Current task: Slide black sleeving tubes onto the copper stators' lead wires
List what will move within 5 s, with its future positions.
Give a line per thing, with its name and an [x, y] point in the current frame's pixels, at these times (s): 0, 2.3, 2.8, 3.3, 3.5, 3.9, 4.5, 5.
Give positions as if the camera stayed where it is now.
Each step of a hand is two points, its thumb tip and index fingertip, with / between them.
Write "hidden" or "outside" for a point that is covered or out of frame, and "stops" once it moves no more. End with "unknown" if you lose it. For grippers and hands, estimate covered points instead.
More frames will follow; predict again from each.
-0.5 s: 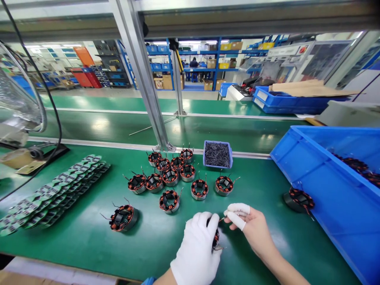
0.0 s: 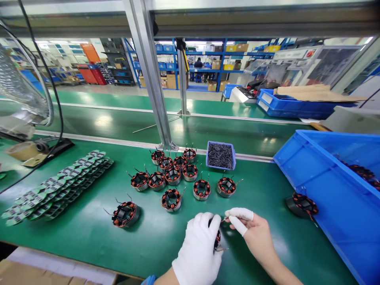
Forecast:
copper-wound stator: [214, 237] hidden hidden [215, 240] [215, 231] [212, 242] [212, 242] [213, 245]

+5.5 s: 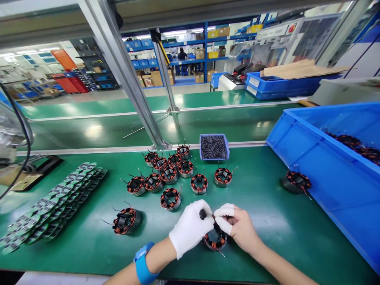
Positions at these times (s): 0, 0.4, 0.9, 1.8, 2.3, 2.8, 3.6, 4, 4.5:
copper-wound stator: [215, 235] [213, 236] [224, 228] [228, 227] [225, 229] [225, 230] [230, 227] [224, 229] [210, 216]
copper-wound stator: [296, 182] [296, 182] [296, 182] [296, 182] [296, 182] [296, 182] [296, 182] [296, 182] [286, 196]
left hand: [210, 220]/[212, 219] [206, 245]/[229, 213] [225, 219]/[223, 210] [226, 207]/[229, 206] [228, 203]/[230, 203] [225, 201]/[226, 204] [222, 204]/[222, 207] [200, 196]/[201, 178] [220, 234]/[225, 223]
right hand: [216, 219]/[213, 219] [235, 198]/[231, 196] [251, 231]/[253, 240] [237, 211]/[231, 209] [233, 212]/[229, 207] [229, 215]/[228, 218] [231, 215]/[228, 217] [262, 197]/[258, 190] [282, 196]/[288, 205]

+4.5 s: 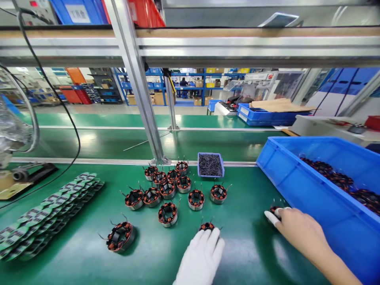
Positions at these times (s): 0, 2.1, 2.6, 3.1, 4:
copper-wound stator: [207, 231] hidden hidden [183, 226] [183, 226]
copper-wound stator: [277, 215] hidden hidden [223, 245] [227, 245]
right hand: [273, 214]/[279, 223] [212, 163]/[208, 163] [207, 161]/[209, 160] [221, 182]/[218, 184] [224, 219]/[220, 216]

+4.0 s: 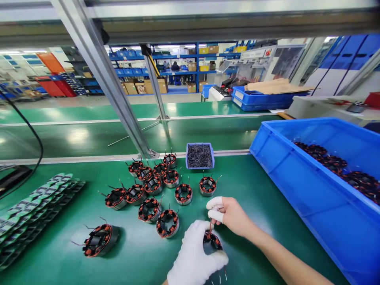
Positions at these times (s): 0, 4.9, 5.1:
right hand: [210, 215]/[207, 211] [235, 117]/[231, 110] [223, 204]/[217, 200]

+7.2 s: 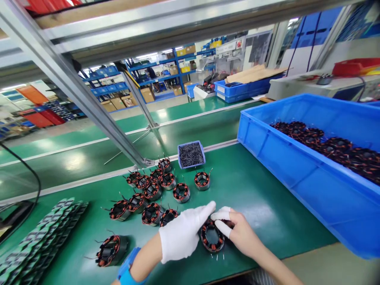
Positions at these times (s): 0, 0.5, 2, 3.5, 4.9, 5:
copper-wound stator: [213, 235] [227, 226] [224, 221] stops
black sleeving tube: hidden hidden hidden [190, 149] [203, 167] [202, 169]
left hand: [192, 235]/[214, 204] [230, 233]/[220, 216] [236, 241]/[215, 194] [188, 153]/[188, 152] [194, 163]/[199, 163] [194, 162]/[199, 163]
right hand: [218, 221]/[211, 221] [244, 220]/[237, 219] [224, 202]/[223, 204] [193, 149]/[192, 150] [211, 167]/[203, 169] [211, 168]/[204, 170]

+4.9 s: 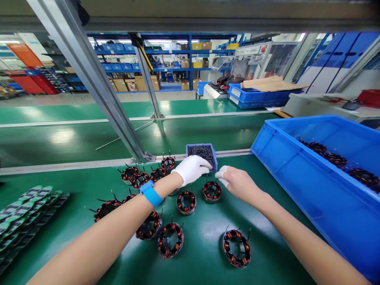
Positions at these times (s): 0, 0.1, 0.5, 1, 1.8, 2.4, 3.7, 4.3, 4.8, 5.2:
black sleeving tube: [216, 177] [215, 178] [229, 176] [230, 175] hidden hidden hidden hidden hidden hidden
left hand: [209, 170]/[213, 170] [209, 170]/[213, 170] [209, 172]/[213, 172] [210, 173]/[214, 174] [209, 171]/[213, 172] [207, 179]/[217, 170] [198, 153]/[200, 152] [182, 164]/[190, 156] [169, 185]/[179, 174] [169, 189]/[183, 178]
right hand: [226, 179]/[216, 179] [226, 179]/[216, 180] [235, 176]/[226, 169] [233, 176]/[227, 169] [222, 181]/[219, 170] [219, 179]/[216, 179] [208, 153]/[207, 154] [198, 163]/[194, 164] [185, 180]/[182, 181] [188, 182]/[182, 182]

